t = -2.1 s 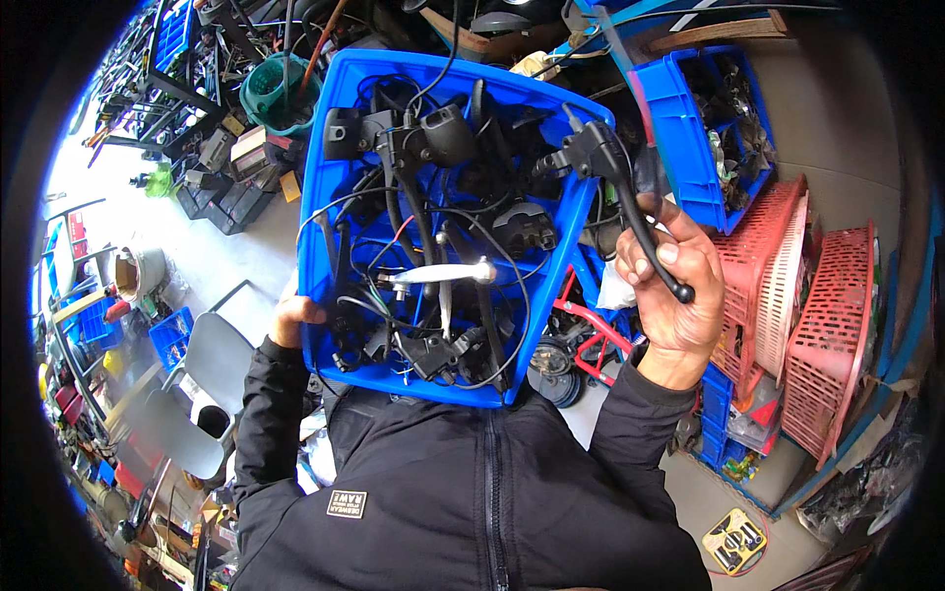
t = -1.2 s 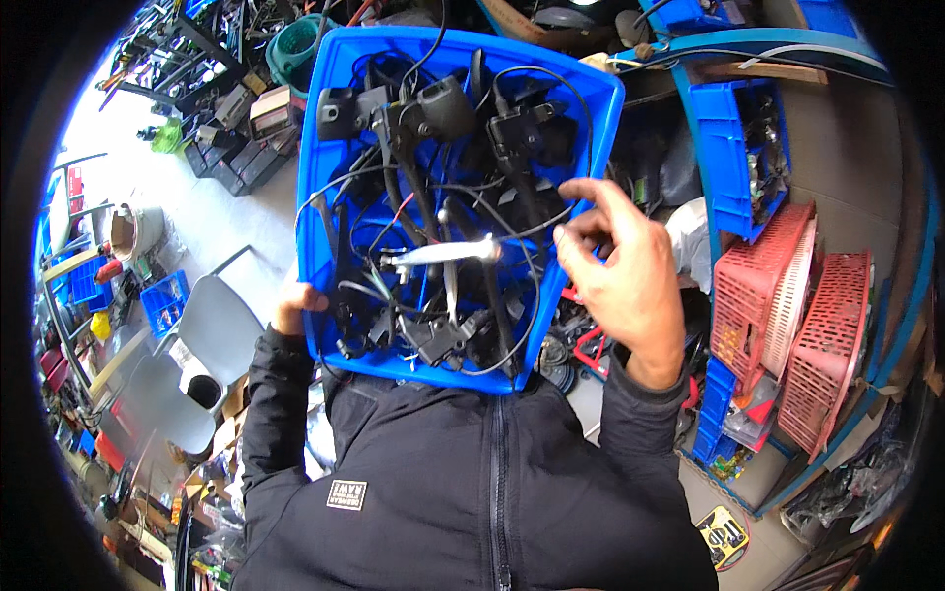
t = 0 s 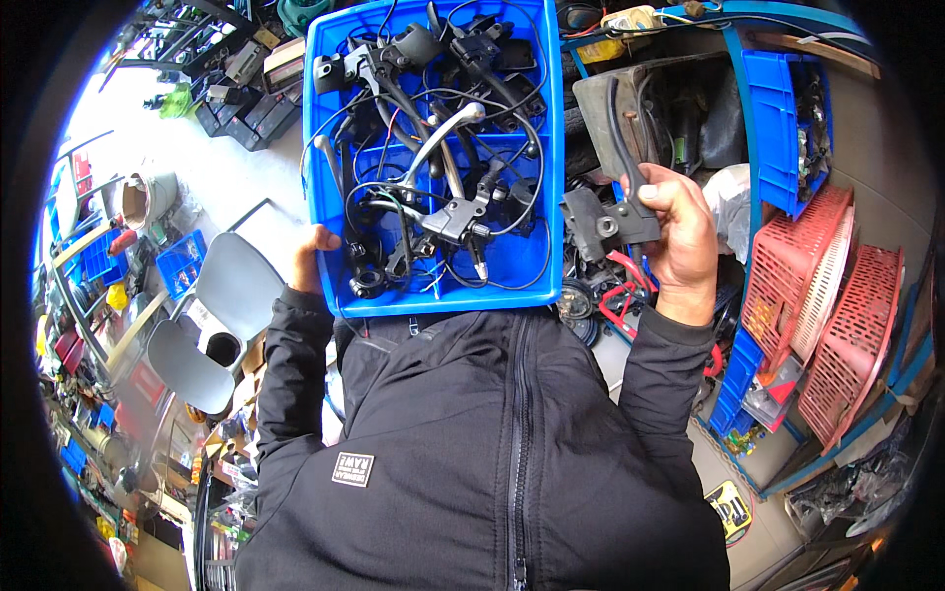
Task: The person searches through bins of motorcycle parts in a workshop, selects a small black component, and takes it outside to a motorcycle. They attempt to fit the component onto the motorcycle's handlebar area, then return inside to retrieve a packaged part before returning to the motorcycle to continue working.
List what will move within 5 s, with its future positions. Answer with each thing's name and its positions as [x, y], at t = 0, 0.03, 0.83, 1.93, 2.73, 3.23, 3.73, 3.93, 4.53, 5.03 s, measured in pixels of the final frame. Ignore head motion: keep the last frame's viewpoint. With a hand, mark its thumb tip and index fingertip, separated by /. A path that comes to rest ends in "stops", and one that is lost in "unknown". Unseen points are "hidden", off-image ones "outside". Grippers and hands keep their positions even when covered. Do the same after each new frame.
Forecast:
blue plastic bin of brake levers: [436, 160] [435, 160] [441, 144] [467, 144] [464, 146] [464, 145] [473, 149] [470, 149] [466, 136] [477, 153]
black brake lever with thin black cable: [481, 59] [481, 59] [487, 36] [522, 46] [519, 46] [521, 43] [540, 51] [537, 48] [534, 44] [554, 84]
black brake lever with grey bracket: [613, 219] [615, 219] [550, 229] [551, 237] [549, 234] [547, 233] hidden hidden hidden [551, 278]
black brake lever with switch housing and yellow wire: [351, 69] [351, 70] [355, 46] [397, 32] [390, 37] [381, 40] [412, 34] [411, 33] [398, 30] [420, 56]
left hand: [321, 239]/[337, 227] [320, 239]/[335, 228] [325, 213]/[331, 221] [355, 216]/[366, 183] [362, 223]/[373, 187] [355, 228]/[366, 222] [378, 233]/[382, 180] [377, 232]/[382, 176] [366, 230]/[378, 181] [368, 260]/[376, 171]
right hand: [639, 185]/[616, 176] [647, 185]/[624, 177] [564, 223]/[589, 221] [558, 202]/[573, 205] [497, 234]/[509, 195] [543, 255]/[540, 249] [468, 235]/[503, 239] [485, 229]/[496, 247] [512, 227]/[528, 222] [599, 140]/[614, 126]

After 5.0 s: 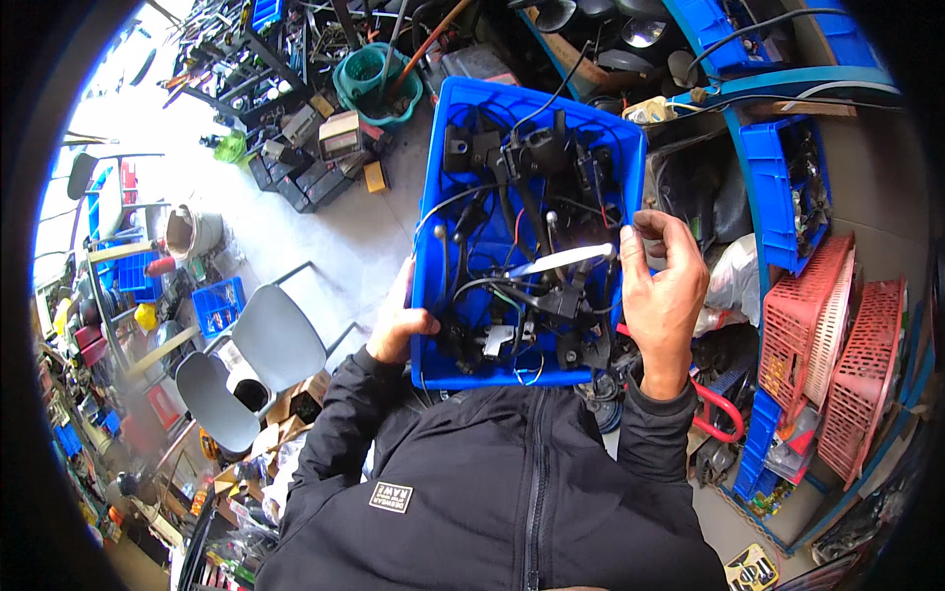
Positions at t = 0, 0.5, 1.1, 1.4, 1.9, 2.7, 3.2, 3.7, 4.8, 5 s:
black brake lever with thin black cable: [591, 180] hidden hidden hidden [607, 183] [596, 175] [588, 186] [599, 209] [810, 299] [804, 299]
black brake lever with grey bracket: [588, 349] [585, 353] [582, 359] [581, 351] [587, 346] [577, 346] [569, 355] [563, 363] stops
black brake lever with switch housing and yellow wire: [481, 151] [516, 167] [631, 193] [649, 210] [666, 204] [645, 196] [541, 189] [502, 217] [501, 212] [493, 207]
left hand: [430, 325]/[437, 249] [444, 330]/[447, 263] [442, 332]/[450, 258] [437, 327]/[446, 257] [440, 319]/[449, 251] [431, 311]/[446, 248] [428, 314]/[448, 252] [416, 321]/[437, 264] [415, 313]/[440, 272] [411, 311]/[439, 264]
right hand: [629, 228]/[640, 216] [527, 226]/[556, 210] [628, 255]/[625, 262] [649, 275]/[637, 275] [670, 279]/[646, 272] [636, 279]/[646, 264] [545, 275]/[563, 265] [612, 239]/[628, 223] [807, 325]/[782, 330] [806, 335]/[776, 342]

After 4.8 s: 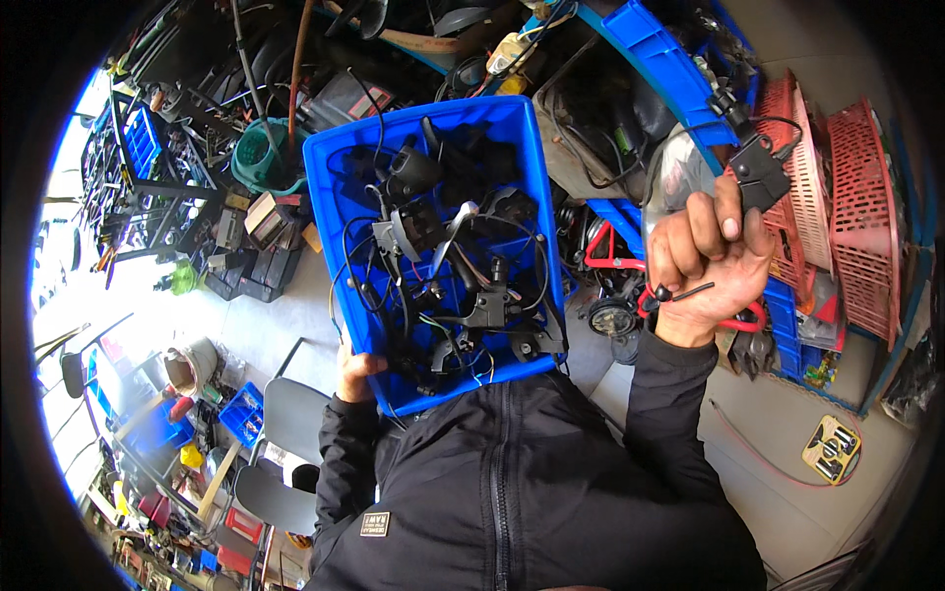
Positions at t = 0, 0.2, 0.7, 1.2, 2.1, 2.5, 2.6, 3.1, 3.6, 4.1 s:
blue plastic bin of brake levers: [439, 251] [441, 249] [469, 219] [587, 212] [575, 197] [661, 183] [667, 186] [657, 200] [747, 109] [737, 51]
black brake lever with thin black cable: [753, 180] [747, 181] [684, 228] [644, 317] [621, 267] [659, 296] [659, 302] [675, 344] [761, 278] [750, 208]
black brake lever with grey bracket: [534, 343] [531, 339] [535, 326] [597, 360] [594, 321] [602, 318] [602, 319] [649, 348] [762, 267] hidden
black brake lever with switch housing and yellow wire: [406, 232] [396, 232] [389, 175] [492, 206] [470, 199] [512, 87] [518, 89] [555, 115] [685, 34] hidden
left hand: [373, 364]/[382, 313] [368, 364]/[377, 307] [358, 321]/[371, 269] [412, 318]/[432, 263] [482, 268]/[491, 229] [516, 228]/[526, 191] [492, 227]/[506, 187] [456, 307]/[462, 233] [652, 82]/[642, 69] outside
right hand: [761, 214]/[730, 232] [768, 224]/[732, 246] [649, 252]/[648, 275] [619, 334]/[614, 316] [610, 277]/[603, 262] [659, 314]/[638, 280] [658, 319]/[635, 287] [660, 371]/[655, 300] [720, 288]/[758, 274] [747, 211]/[734, 205]

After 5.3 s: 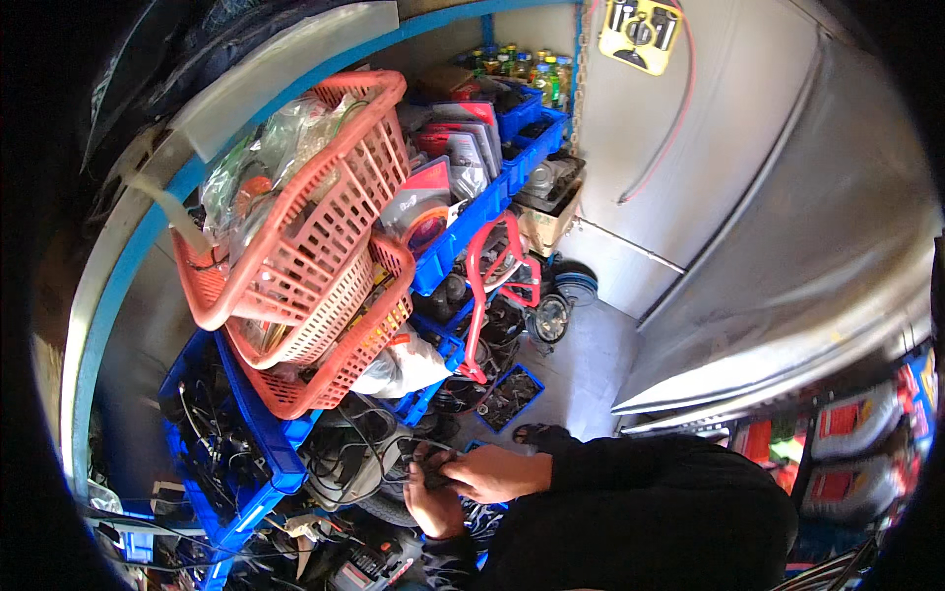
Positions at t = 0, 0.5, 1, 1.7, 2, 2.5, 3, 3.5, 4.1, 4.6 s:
black brake lever with thin black cable: [433, 473] [463, 430] [488, 341] [492, 383] [486, 398] [485, 454] [506, 548] [473, 580] [497, 533] [502, 513]
left hand: [407, 469]/[425, 447] [421, 441]/[445, 432] [447, 357]/[467, 333] [457, 412]/[464, 366] [454, 435]/[451, 381] [490, 464]/[467, 447] [498, 566]/[496, 542] outside/[479, 578] [489, 545]/[495, 529] [514, 501]/[506, 501]
right hand: [454, 492]/[449, 478] [499, 414]/[494, 410] [525, 310]/[522, 305] [517, 332]/[501, 329] [508, 344]/[495, 342] [538, 409]/[518, 405] [449, 544]/[450, 546] [449, 587]/[452, 580] [477, 545]/[472, 525] [486, 519]/[483, 499]

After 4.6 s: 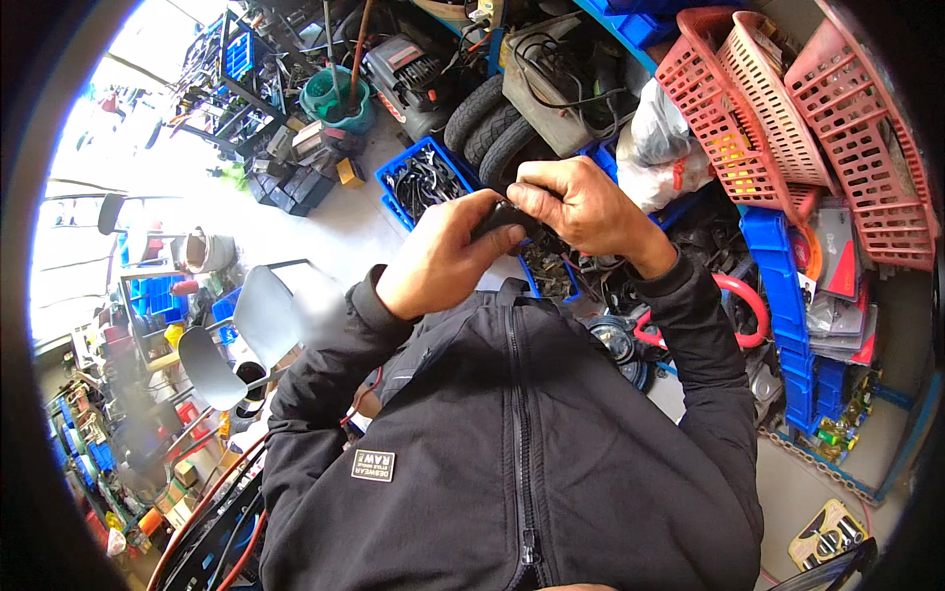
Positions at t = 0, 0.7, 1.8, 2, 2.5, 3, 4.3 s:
black brake lever with thin black cable: [505, 219] [537, 186] [552, 187] [548, 183] [548, 186] [536, 177] [532, 197]
left hand: [518, 239]/[515, 229] [508, 236]/[542, 237] [523, 252]/[546, 248] [518, 250]/[540, 245] [520, 251]/[543, 244] [508, 245]/[534, 240] [513, 288]/[529, 268]
right hand: [512, 194]/[533, 202] [576, 172]/[565, 169] [596, 187]/[580, 153] [592, 186]/[576, 153] [596, 182]/[565, 154] [579, 168]/[557, 140] [577, 172]/[540, 151]

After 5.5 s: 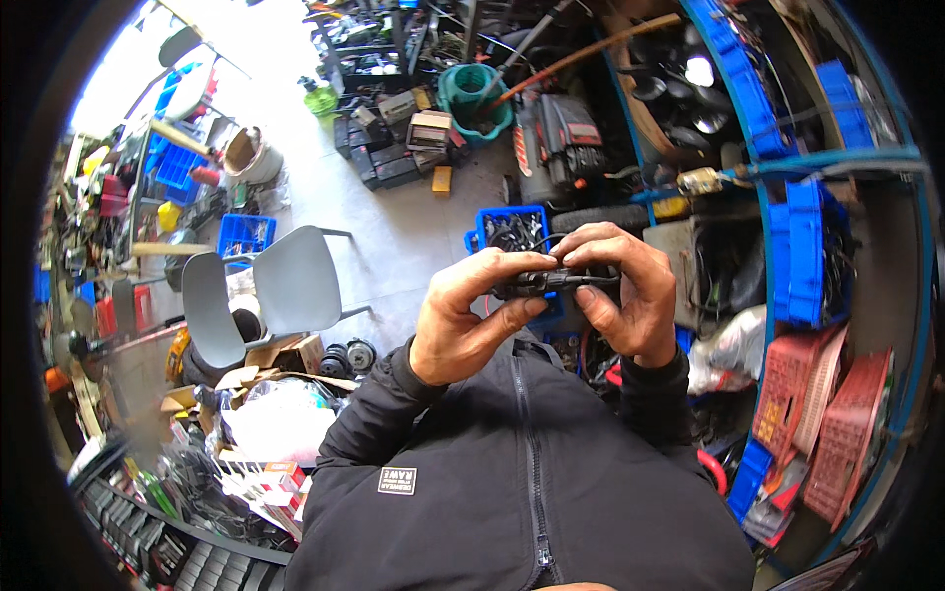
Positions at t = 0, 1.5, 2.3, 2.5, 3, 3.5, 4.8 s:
black brake lever with thin black cable: [549, 279] [169, 50] outside outside outside hidden hidden
left hand: [536, 306]/[544, 264] [164, 55]/[164, 58] outside outside unknown
right hand: [582, 290]/[575, 258] [185, 26]/[191, 30] outside unknown

